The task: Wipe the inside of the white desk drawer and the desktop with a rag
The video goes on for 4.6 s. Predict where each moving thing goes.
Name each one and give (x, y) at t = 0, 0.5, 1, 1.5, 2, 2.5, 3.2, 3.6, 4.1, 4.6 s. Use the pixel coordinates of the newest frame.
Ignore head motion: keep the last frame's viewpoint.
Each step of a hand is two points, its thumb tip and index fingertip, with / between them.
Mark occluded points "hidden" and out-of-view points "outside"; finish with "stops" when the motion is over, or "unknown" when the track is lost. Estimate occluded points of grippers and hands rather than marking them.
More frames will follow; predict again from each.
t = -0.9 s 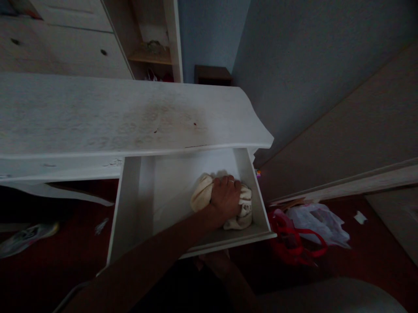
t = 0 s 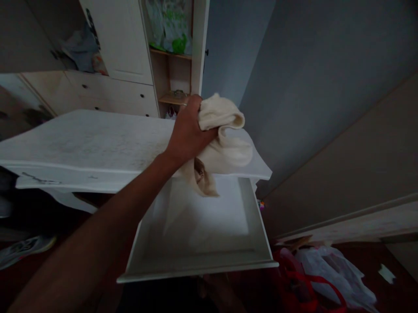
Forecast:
cream cloth rag: (217, 139) (198, 155) (199, 150) (200, 150) (195, 151) stops
white desk drawer: (199, 225) (202, 225) (202, 224) (199, 222) (200, 219) (203, 218) (206, 202) (203, 194) (201, 186) (203, 185)
left hand: (217, 128)/(208, 112) (195, 176)/(195, 147) (196, 159)/(192, 151) (189, 153)/(185, 147) (152, 151)/(153, 148) (156, 153)/(156, 151) (155, 153)/(156, 153) stops

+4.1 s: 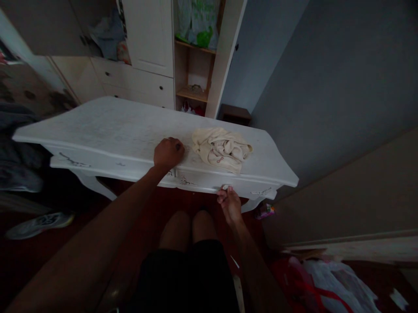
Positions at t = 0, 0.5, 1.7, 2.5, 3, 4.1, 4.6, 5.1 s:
left hand: (181, 146)/(182, 148) (181, 146)/(181, 148) (180, 146)/(181, 147) (180, 146)/(179, 145) (179, 146)/(179, 145) (223, 182)/(231, 183) stops
right hand: (229, 186)/(223, 190) (228, 179)/(224, 184) (264, 146)/(263, 157) stops

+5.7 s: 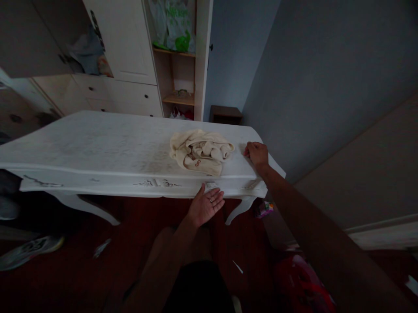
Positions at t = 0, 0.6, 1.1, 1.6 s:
white desk drawer: (210, 185) (210, 186) (210, 187) (209, 194)
left hand: (205, 185)/(217, 188) (209, 184)/(214, 185) (208, 187)/(215, 190) (207, 202)/(216, 212)

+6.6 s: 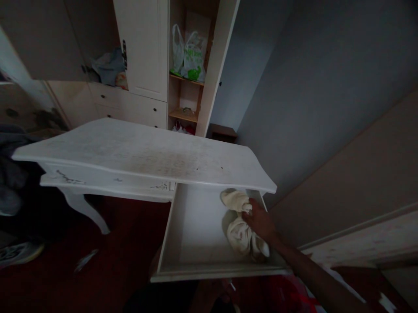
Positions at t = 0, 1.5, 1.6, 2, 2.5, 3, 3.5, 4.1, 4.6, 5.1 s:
cream cloth rag: (243, 224) hidden hidden (200, 229) (194, 232) (201, 236) (224, 240) (240, 241) (238, 222) (234, 232)
white desk drawer: (217, 230) (221, 230) (222, 231) (223, 231) (225, 229) (225, 230) (226, 229) (224, 228) (218, 230) (215, 231)
left hand: (228, 276)/(228, 285) (226, 281)/(230, 289) (226, 282)/(230, 289) (228, 284)/(230, 288) (229, 283)/(230, 294) (228, 286)/(230, 301) (228, 285)/(229, 298) (228, 283)/(229, 298) (226, 281)/(228, 301) (227, 282)/(229, 294)

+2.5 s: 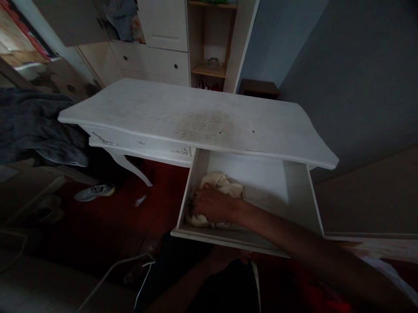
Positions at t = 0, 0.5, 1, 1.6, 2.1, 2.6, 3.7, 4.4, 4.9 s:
cream cloth rag: (214, 198) (221, 203) (246, 211) (266, 215) (266, 195) (259, 204) (225, 178) (203, 179) (198, 206)
white desk drawer: (248, 200) (248, 201) (249, 200) (248, 199) (241, 200) (237, 200) (242, 200) (244, 201) (246, 201)
left hand: (247, 252)/(247, 258) (246, 253)/(247, 262) (247, 253)/(246, 261) (247, 252)/(246, 261) (244, 249)/(245, 262) (245, 249)/(247, 256) (244, 250)/(248, 259) (245, 253)/(245, 261) (250, 257)/(248, 248)
right hand: (202, 211)/(198, 217) (215, 214)/(201, 220) (248, 220)/(230, 225) (273, 225)/(252, 205) (268, 192)/(266, 172) (267, 218)/(253, 203) (227, 177)/(231, 158) (203, 175)/(201, 154) (199, 219)/(178, 207)

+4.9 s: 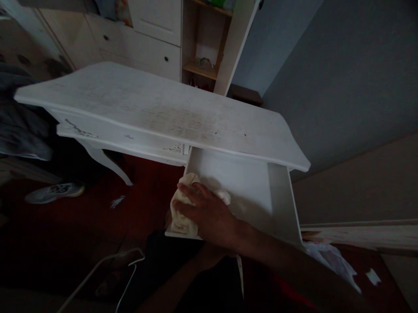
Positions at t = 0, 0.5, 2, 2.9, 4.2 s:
cream cloth rag: (193, 205) (210, 218) (261, 207) (247, 191) (241, 177)
white desk drawer: (236, 199) (236, 199) hidden hidden (220, 200)
left hand: (240, 251)/(237, 243) (238, 250)/(234, 233) unknown
right hand: (194, 218)/(172, 206) (218, 243)/(193, 225) (277, 210)/(263, 215) (257, 197)/(258, 181) (243, 176)/(251, 165)

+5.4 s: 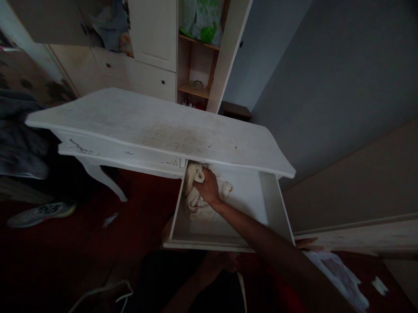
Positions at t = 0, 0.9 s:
cream cloth rag: (201, 190) (218, 212)
right hand: (196, 181)/(196, 171) (215, 232)/(216, 234)

